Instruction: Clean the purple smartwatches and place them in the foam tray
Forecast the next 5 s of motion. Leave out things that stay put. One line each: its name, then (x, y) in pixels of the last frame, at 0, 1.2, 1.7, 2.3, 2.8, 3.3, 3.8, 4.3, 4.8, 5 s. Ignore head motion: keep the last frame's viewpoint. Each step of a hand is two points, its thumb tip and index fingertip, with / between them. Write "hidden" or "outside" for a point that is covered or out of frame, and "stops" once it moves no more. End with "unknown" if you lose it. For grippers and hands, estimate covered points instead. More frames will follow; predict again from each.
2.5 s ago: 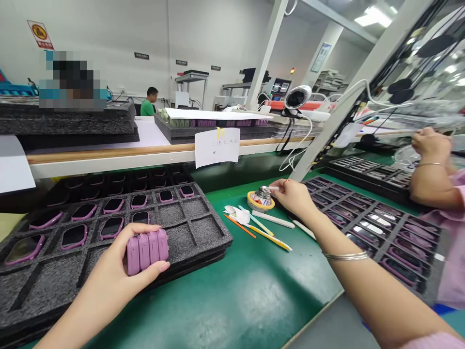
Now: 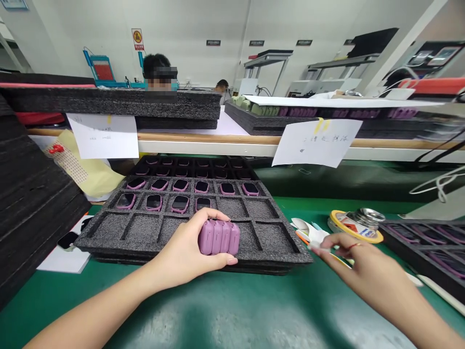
stack of purple smartwatches: (219, 238) (236, 276) (235, 280) (229, 276) (230, 280) (225, 270) (233, 277) (237, 261) (232, 259) (233, 257)
left hand: (237, 262)/(225, 226) (268, 331)/(242, 242) (264, 330)/(242, 243) (263, 321)/(235, 236) (267, 329)/(237, 238) (259, 305)/(231, 236) (255, 301)/(253, 248) (265, 307)/(233, 224) (261, 298)/(244, 239) (250, 283)/(241, 238)
right hand: (317, 239)/(326, 250) (215, 303)/(231, 209) (211, 298)/(232, 213) (207, 291)/(226, 210) (212, 289)/(231, 212) (245, 332)/(241, 212) (218, 306)/(209, 211) (215, 285)/(242, 189) (211, 287)/(229, 197) (213, 279)/(230, 197)

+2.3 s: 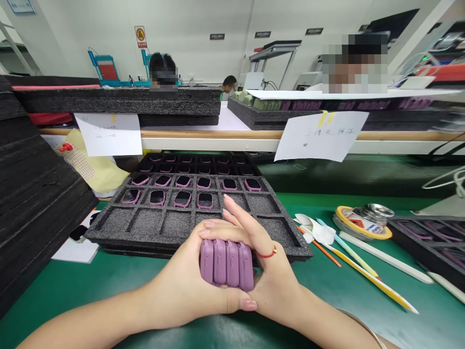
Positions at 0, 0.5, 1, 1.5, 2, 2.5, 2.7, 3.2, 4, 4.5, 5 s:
stack of purple smartwatches: (227, 264) (227, 267) (224, 259) (230, 265) (235, 250) (230, 249) (231, 247) (231, 248) (223, 251) (224, 254) (222, 243)
left hand: (259, 305)/(235, 228) (261, 312)/(236, 230) (255, 291)/(230, 228) (252, 287)/(250, 238) (260, 292)/(233, 217) (257, 284)/(243, 231) (246, 271)/(240, 230) (229, 245)/(236, 226) (241, 256)/(231, 229) (255, 288)/(232, 221) (245, 265)/(219, 206)
right hand: (206, 277)/(223, 202) (210, 275)/(228, 203) (239, 311)/(238, 203) (215, 290)/(210, 204) (214, 272)/(240, 182) (210, 274)/(228, 190) (212, 268)/(229, 190) (212, 263)/(229, 188) (209, 263)/(221, 198) (208, 276)/(220, 204) (207, 276)/(227, 194)

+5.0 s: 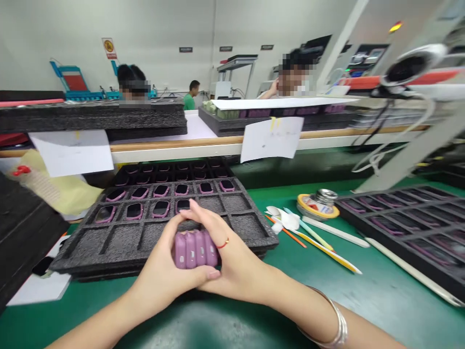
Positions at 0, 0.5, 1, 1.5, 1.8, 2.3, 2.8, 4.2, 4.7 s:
stack of purple smartwatches: (195, 249) (170, 216) (181, 229) (184, 231) (186, 232) (191, 234) stops
orange plastic pry stick: (288, 234) (282, 225) (355, 186) (313, 178) (227, 197) (233, 216) (233, 220) (231, 218) (231, 216)
left hand: (218, 266)/(193, 213) (187, 220)/(180, 197) (206, 238)/(191, 217) (204, 240)/(191, 218) (206, 242)/(195, 221) (208, 251)/(199, 225) stops
right hand: (184, 285)/(192, 203) (283, 225)/(287, 225) (325, 192)/(328, 191) (286, 179)/(286, 184) (210, 201)/(211, 213) (207, 226)/(208, 237) (204, 233)/(206, 241) (204, 230)/(206, 238) (203, 228)/(206, 238)

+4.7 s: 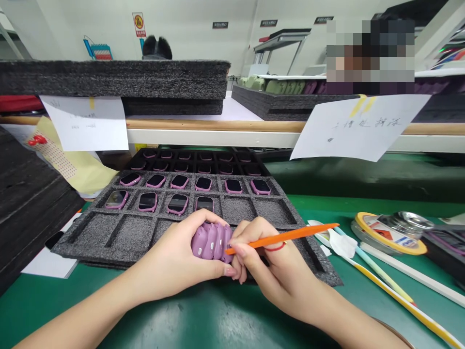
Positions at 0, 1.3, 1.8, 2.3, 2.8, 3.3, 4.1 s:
stack of purple smartwatches: (212, 242) (205, 236) (207, 237) (209, 244) (214, 247) stops
small folded white wipe: (324, 249) (326, 249) (416, 214) (278, 242) (231, 267) (237, 248) (240, 253)
orange plastic pry stick: (282, 238) (319, 291) stops
left hand: (236, 272)/(225, 232) (234, 256)/(216, 221) (237, 257)/(217, 223) (236, 274)/(225, 232) (240, 275)/(230, 236) stops
right hand: (233, 244)/(237, 260) (323, 251)/(321, 246) (412, 207)/(422, 203) (284, 240)/(279, 237) (239, 258)/(230, 264) (243, 251)/(236, 259) (244, 254)/(237, 262)

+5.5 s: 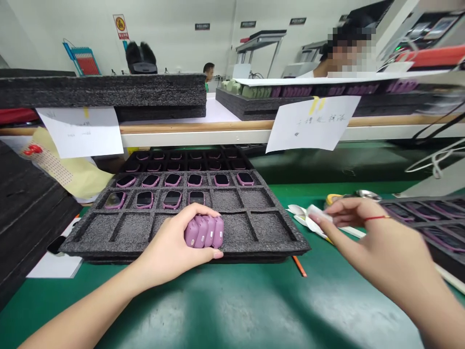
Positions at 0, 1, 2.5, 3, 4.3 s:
stack of purple smartwatches: (204, 233) (201, 232) (223, 271) (216, 255) (205, 243)
small folded white wipe: (318, 213) hidden (300, 229) stops
orange plastic pry stick: (299, 265) (299, 265) (299, 265) hidden (310, 261)
white cleaning cloth: (305, 219) (219, 228) (246, 303) stops
left hand: (223, 255)/(216, 221) (224, 254)/(216, 219) (258, 318)/(235, 228) (241, 280)/(234, 235) (216, 254)/(213, 232)
right hand: (305, 218)/(322, 218) (238, 232)/(239, 239) (207, 287)/(222, 204) (223, 297)/(221, 210) (302, 254)/(312, 262)

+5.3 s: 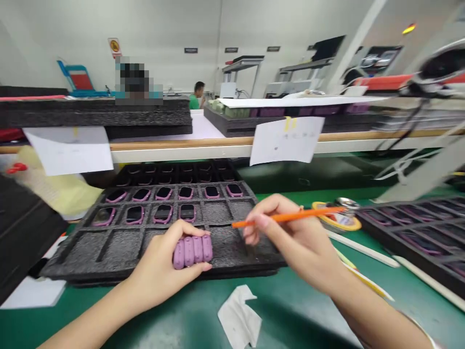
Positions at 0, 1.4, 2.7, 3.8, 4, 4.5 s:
orange plastic pry stick: (289, 216) (252, 239) (246, 230) (251, 241) (250, 240) (255, 245)
right hand: (253, 209)/(251, 222) (206, 240)/(214, 250) (204, 237)/(215, 248) (206, 245)/(214, 256) stops

